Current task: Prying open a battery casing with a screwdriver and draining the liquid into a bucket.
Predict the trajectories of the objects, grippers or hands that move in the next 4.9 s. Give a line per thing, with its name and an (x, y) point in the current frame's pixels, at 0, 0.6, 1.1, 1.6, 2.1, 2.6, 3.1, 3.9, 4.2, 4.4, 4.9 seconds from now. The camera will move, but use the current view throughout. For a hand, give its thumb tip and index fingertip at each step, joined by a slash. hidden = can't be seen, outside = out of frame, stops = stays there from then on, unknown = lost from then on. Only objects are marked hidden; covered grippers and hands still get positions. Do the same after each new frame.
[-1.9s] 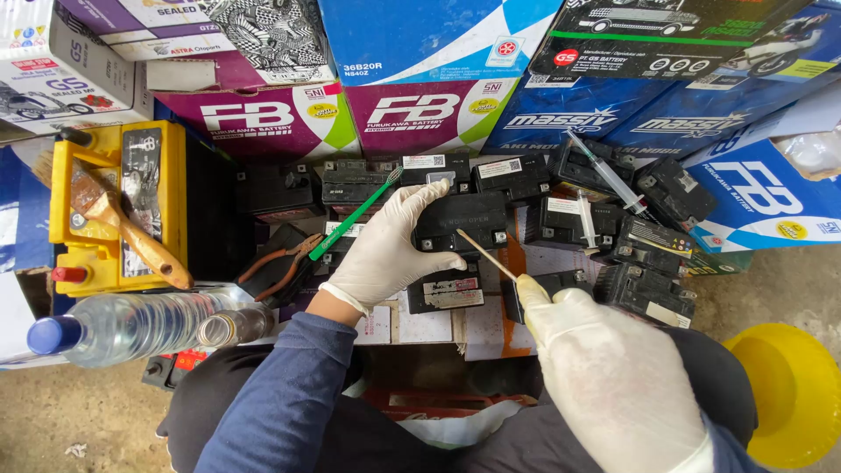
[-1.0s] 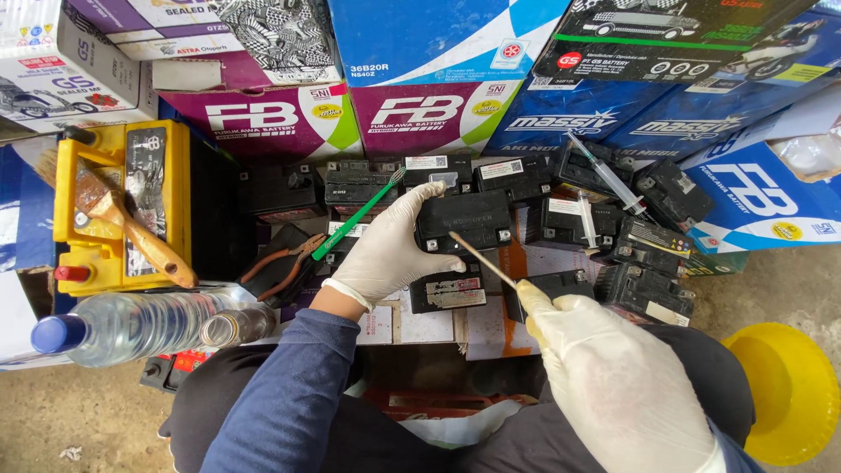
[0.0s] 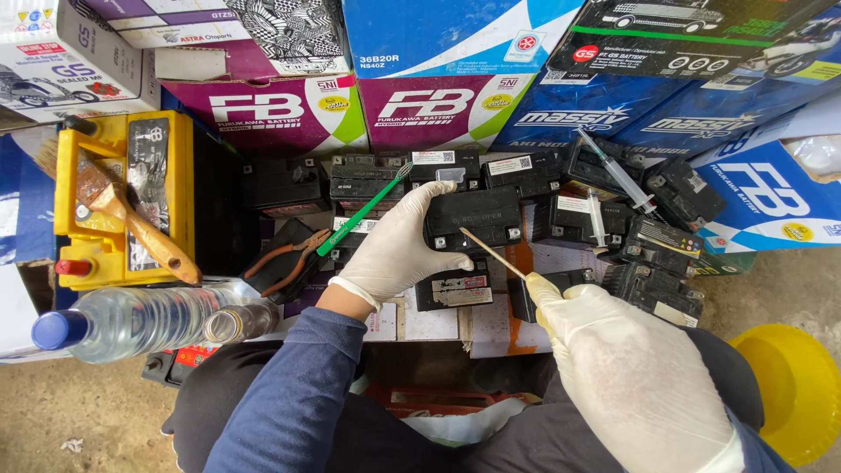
screwdriver: (520, 276) (507, 276) (504, 289) (506, 288) (489, 288) (486, 291) (494, 287) (492, 286) (483, 287) (487, 284) (549, 280)
right hand: (557, 327)/(537, 288) (556, 332)/(522, 282) (527, 341)/(517, 294) (525, 340)/(512, 289) (495, 332)/(495, 292) (489, 330)/(489, 293) (510, 342)/(500, 289) (499, 330)/(498, 285) (488, 322)/(485, 290) (494, 321)/(489, 288) (565, 317)/(551, 276)

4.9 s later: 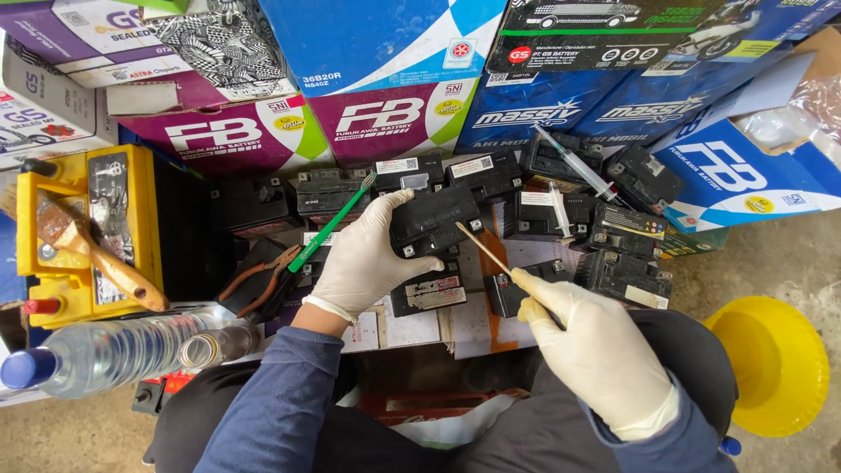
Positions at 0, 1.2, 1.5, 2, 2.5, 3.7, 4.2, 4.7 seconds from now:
screwdriver: (511, 275) (507, 266) (503, 266) (500, 269) (486, 278) (470, 282) (493, 279) (506, 269)
right hand: (529, 310)/(512, 270) (529, 294)/(507, 267) (523, 296)/(502, 262) (522, 300)/(500, 263) (499, 317)/(486, 274) (479, 318)/(472, 283) (510, 319)/(497, 277) (523, 304)/(509, 265)

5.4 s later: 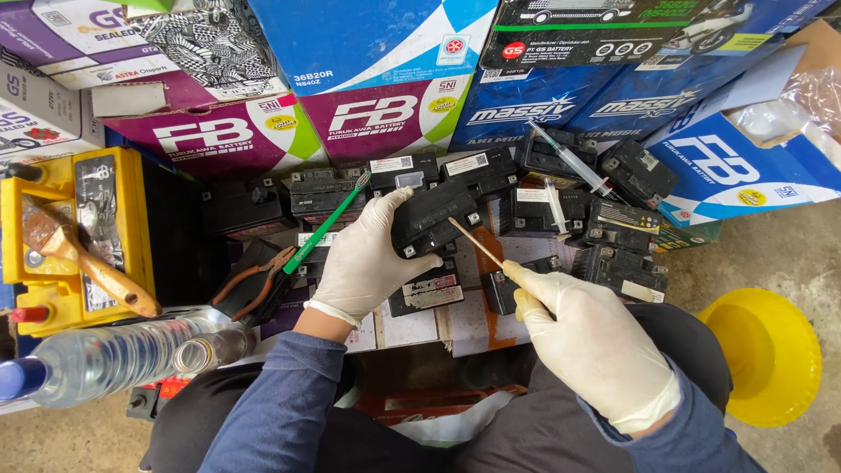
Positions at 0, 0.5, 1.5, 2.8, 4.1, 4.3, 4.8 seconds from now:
screwdriver: (503, 265) (495, 265) (477, 274) (505, 263) (495, 265) (492, 261) (482, 266)
right hand: (524, 300)/(503, 260) (513, 297)/(496, 260) (486, 308)/(478, 275) (520, 299)/(510, 261) (507, 303)/(498, 265) (501, 300)/(499, 259) (490, 300)/(483, 267)

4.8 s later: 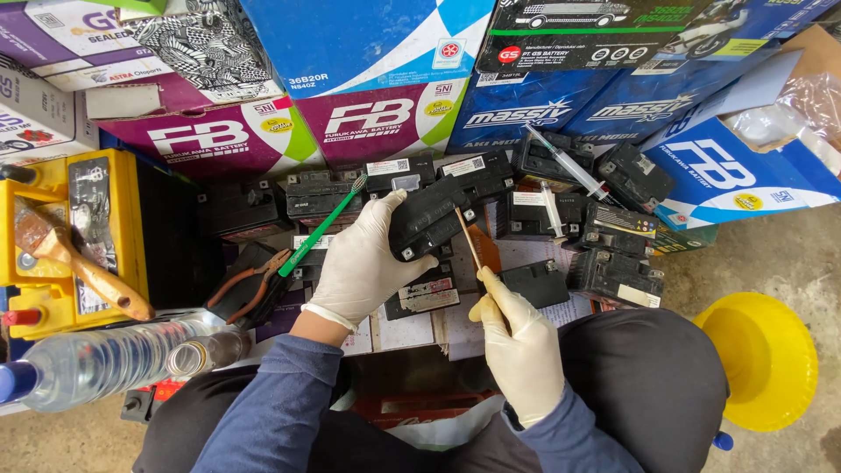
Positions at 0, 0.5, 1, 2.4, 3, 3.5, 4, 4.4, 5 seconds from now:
screwdriver: (481, 269) (480, 269) (480, 279) (458, 288) (448, 291) (447, 291) (459, 290) (481, 278) (466, 280)
right hand: (488, 303)/(482, 271) (488, 301)/(480, 271) (499, 314)/(484, 279) (474, 321)/(462, 285) (459, 322)/(451, 291) (465, 321)/(450, 295) (482, 323)/(461, 296) (502, 312)/(487, 278) (479, 308)/(465, 281)

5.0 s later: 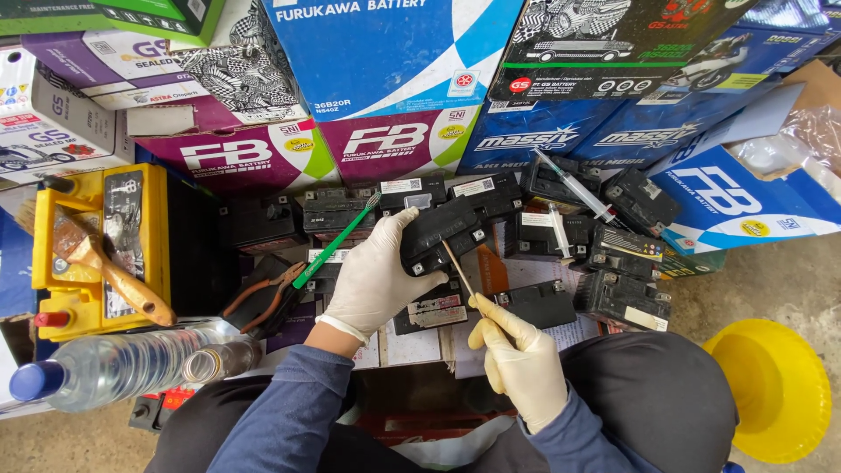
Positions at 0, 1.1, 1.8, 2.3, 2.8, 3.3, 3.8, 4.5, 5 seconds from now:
screwdriver: (473, 297) (486, 298) (495, 297) (496, 290) (483, 293) (510, 285) (491, 283) (498, 281) (491, 287)
right hand: (486, 325)/(473, 298) (500, 335)/(491, 298) (513, 335)/(501, 297) (511, 325)/(500, 288) (494, 323)/(484, 294) (528, 319)/(515, 285) (504, 314)/(493, 286) (516, 307)/(495, 285) (496, 301)/(481, 284)

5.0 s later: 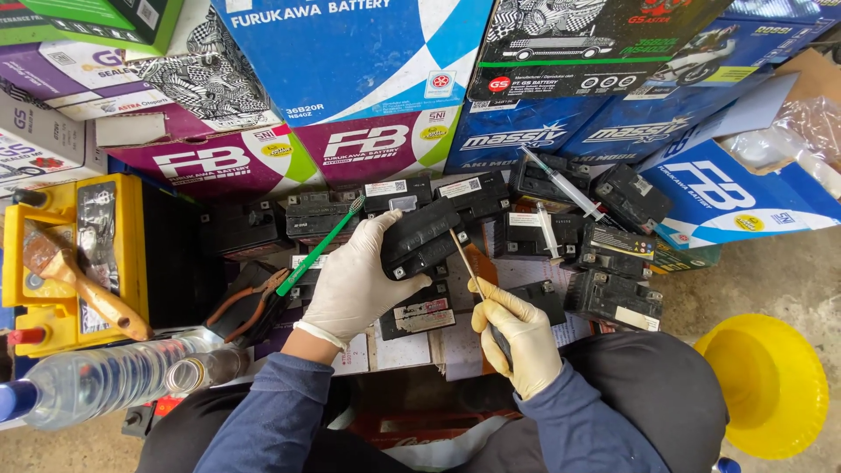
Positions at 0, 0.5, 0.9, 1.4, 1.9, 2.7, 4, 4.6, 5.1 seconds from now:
screwdriver: (478, 288) (478, 300) (471, 296) (473, 296) (461, 301) (453, 312) (448, 313) (437, 308) (439, 307)
left hand: (426, 282)/(397, 215) (428, 281)/(401, 214) (428, 284)/(402, 216) (426, 284)/(401, 216) (426, 282)/(401, 215) (431, 279)/(404, 215) (427, 289)/(397, 199) (425, 287)/(403, 213) (394, 245)/(390, 204)
right hand: (484, 303)/(469, 285) (494, 328)/(474, 307) (480, 305)/(458, 292) (487, 323)/(467, 303) (473, 320)/(452, 301) (476, 340)/(452, 321) (470, 343)/(447, 325) (447, 324)/(427, 310) (450, 320)/(428, 309)

